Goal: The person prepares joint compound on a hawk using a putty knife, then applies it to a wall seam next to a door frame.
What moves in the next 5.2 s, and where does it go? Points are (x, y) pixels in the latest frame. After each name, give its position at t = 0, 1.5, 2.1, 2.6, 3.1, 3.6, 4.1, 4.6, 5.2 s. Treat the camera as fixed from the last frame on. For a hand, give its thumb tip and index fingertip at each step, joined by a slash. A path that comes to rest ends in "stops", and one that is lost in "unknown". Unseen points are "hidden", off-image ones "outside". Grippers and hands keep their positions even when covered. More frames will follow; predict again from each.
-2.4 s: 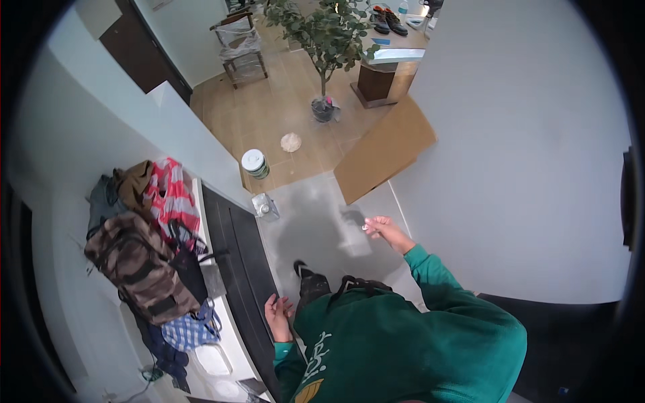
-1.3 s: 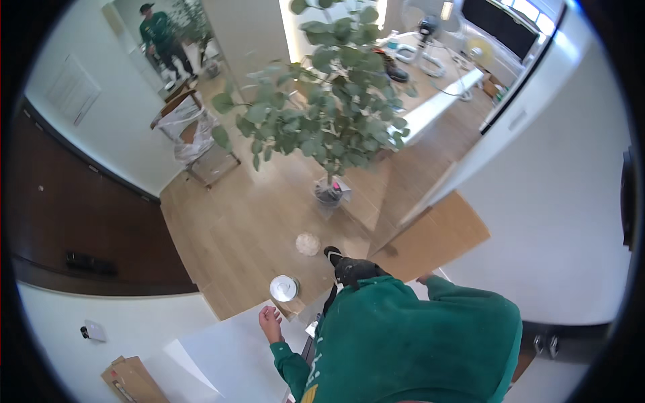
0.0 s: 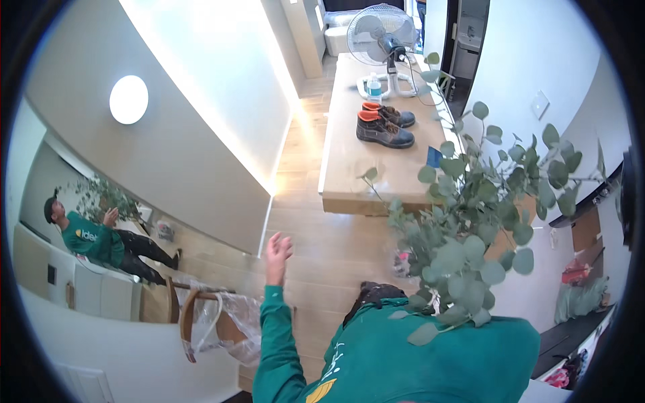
clear water bottle with blue label: (374, 90) (327, 79) (373, 312) (475, 399) (532, 366) (570, 303) (592, 279) (608, 281) hidden
small white bottle cap: (374, 76) hidden (396, 294) (498, 392) (539, 365) (581, 304) (600, 282) hidden hidden
left hand: (284, 245)/(277, 239) (341, 85)/(333, 79) (357, 315)/(394, 298) outside/(482, 398) (521, 376)/(532, 361) (562, 314)/(568, 300) (587, 288)/(591, 280) (604, 288)/(606, 284) unknown
right hand: (434, 269)/(438, 265) (325, 354)/(321, 360) (381, 389)/(381, 393) outside (542, 371)/(554, 370) (581, 302)/(589, 297) (600, 279)/(606, 278) unknown

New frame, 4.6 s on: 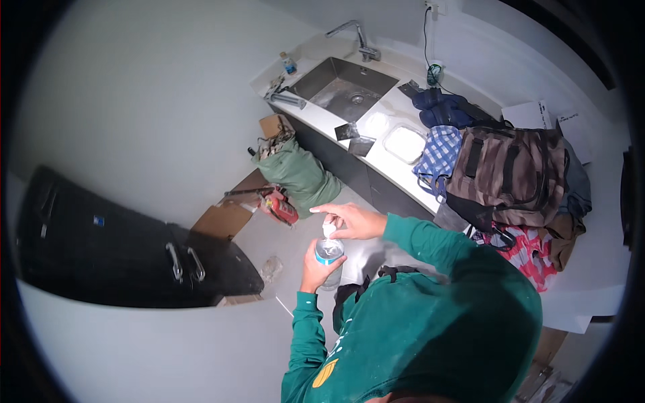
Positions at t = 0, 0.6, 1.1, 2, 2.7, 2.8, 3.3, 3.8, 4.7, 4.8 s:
clear water bottle with blue label: (329, 256) (335, 150) (350, 126) stops
small white bottle cap: (329, 230) (348, 133) (387, 92) hidden hidden hidden hidden hidden hidden hidden
left hand: (346, 258)/(329, 245) (337, 162)/(340, 144) (356, 134)/(357, 121) (355, 128)/(355, 114) (352, 133)/(354, 118) stops
right hand: (334, 240)/(314, 210) (346, 140)/(352, 114) (387, 100)/(393, 78) (411, 135)/(427, 116) (412, 139)/(429, 120) (412, 140)/(429, 120) (412, 141)/(430, 121) (412, 141)/(430, 121) (410, 145)/(427, 126) (410, 147)/(427, 128)

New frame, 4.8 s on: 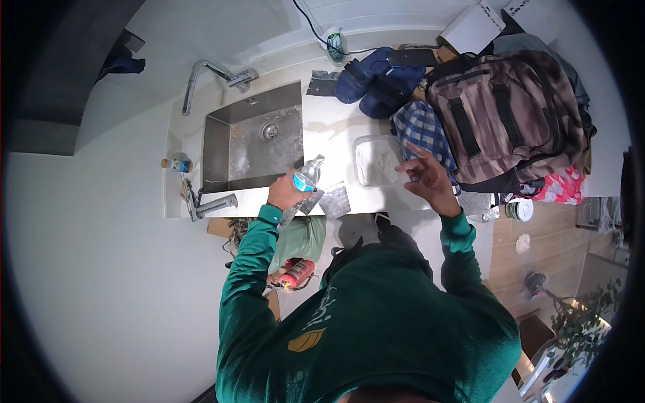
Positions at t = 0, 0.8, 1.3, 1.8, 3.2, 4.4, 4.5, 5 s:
clear water bottle with blue label: (304, 180) (356, 217) (470, 289) (533, 337) (536, 373) (554, 376) (553, 379) hidden
small white bottle cap: hidden (386, 214) (501, 312) hidden (532, 387) hidden hidden hidden
left hand: (311, 194)/(295, 173) (364, 237)/(358, 200) (462, 305)/(484, 285) (524, 344)/(540, 335) (538, 370)/(533, 376) (547, 379)/(556, 371) (542, 383)/(549, 376) outside
right hand: (407, 188)/(408, 145) (391, 229)/(397, 182) (488, 315)/(527, 293) (539, 348)/(558, 337) (534, 383)/(529, 395) (513, 275)/(501, 267) (514, 279)/(503, 270) (499, 275)/(490, 268)

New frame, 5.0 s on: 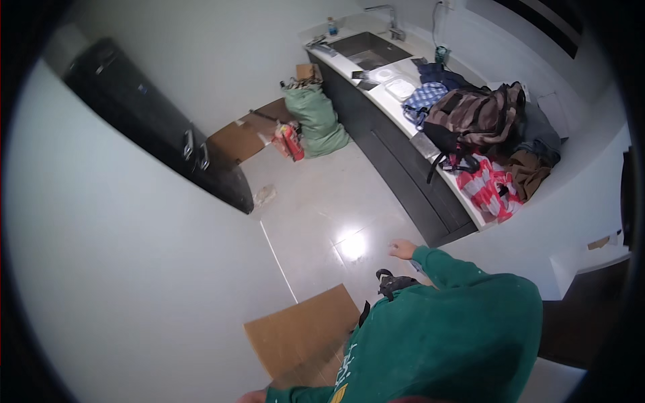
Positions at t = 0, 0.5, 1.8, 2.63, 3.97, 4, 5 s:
dark square scraper blade: (360, 75) (360, 75) (360, 76) (341, 46) (327, 46) stops
gray plaster-smeared scraper blade: (368, 85) (368, 85) (369, 86) (381, 81) (396, 69) (397, 68) (405, 80)
left hand: (215, 395)/(212, 398) (232, 193)/(227, 193) (355, 86)/(351, 94) (335, 57)/(332, 60) (319, 60)/(320, 59) (319, 60)/(320, 59) (321, 55)/(322, 53)
right hand: (387, 255)/(387, 245) (377, 176)/(375, 181) (366, 97)/(360, 103) (385, 91)/(379, 94) (401, 71)/(402, 71) (403, 71)/(404, 71) (412, 82)/(415, 82)

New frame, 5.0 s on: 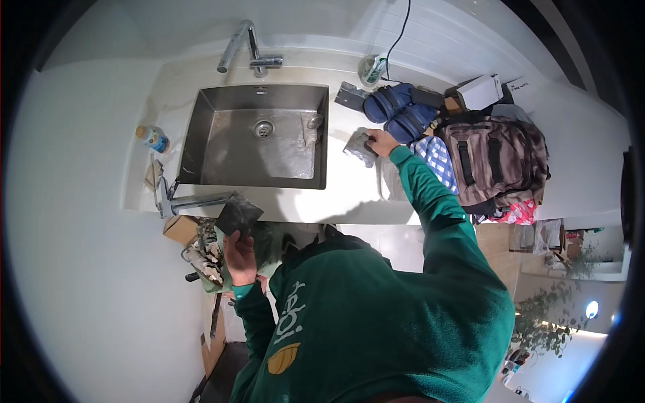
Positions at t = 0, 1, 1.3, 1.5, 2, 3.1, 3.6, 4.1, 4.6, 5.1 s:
dark square scraper blade: (239, 217) (242, 213) (245, 204) (245, 206) (244, 219) (242, 217) (238, 225) (237, 232) stops
gray plaster-smeared scraper blade: (361, 147) (371, 189) (367, 190) (371, 179) (367, 193) (363, 199) (362, 137) (354, 150) (336, 158) (366, 140)
left hand: (236, 233)/(231, 227) (237, 230)/(232, 225) (238, 220)/(234, 213) (237, 222)/(233, 215) (237, 234)/(233, 226) (237, 233)/(233, 227) (237, 244)/(232, 237) (236, 250)/(230, 245) (235, 249)/(229, 240) (232, 248)/(227, 241)
right hand: (369, 141)/(367, 135) (380, 190)/(380, 188) (375, 191)/(378, 194) (380, 183)/(383, 186) (375, 194)/(373, 194) (373, 195)/(372, 199) (365, 133)/(365, 131) (362, 149)/(358, 142) (338, 155)/(328, 152) (373, 137)/(373, 133)

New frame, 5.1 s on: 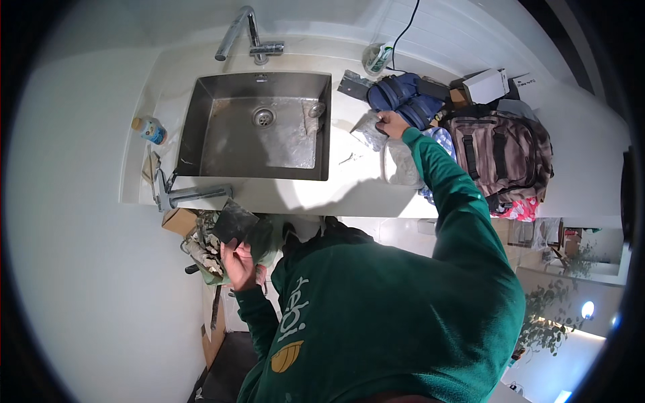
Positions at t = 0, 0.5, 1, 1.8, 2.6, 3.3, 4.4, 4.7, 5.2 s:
dark square scraper blade: (235, 224) (237, 224) (238, 216) (247, 219) (248, 221) (246, 229) (253, 230) (265, 213) (307, 195)
gray plaster-smeared scraper blade: (369, 130) (364, 144) (377, 202) (355, 161) (352, 160) (356, 131) (359, 149) (378, 167) (360, 204)
left hand: (233, 242)/(227, 235) (234, 241)/(229, 233) (233, 233)/(228, 225) (247, 238)/(238, 223) (243, 233)/(237, 222) (245, 246)/(236, 234) (249, 242)/(244, 234) (259, 223)/(257, 216) (298, 213)/(299, 201)
right hand: (376, 128)/(376, 123) (369, 143)/(367, 138) (383, 202)/(386, 201) (363, 162)/(360, 155) (363, 171)/(355, 164) (353, 131)/(353, 121) (364, 152)/(361, 142) (381, 170)/(384, 164) (377, 203)/(386, 202)

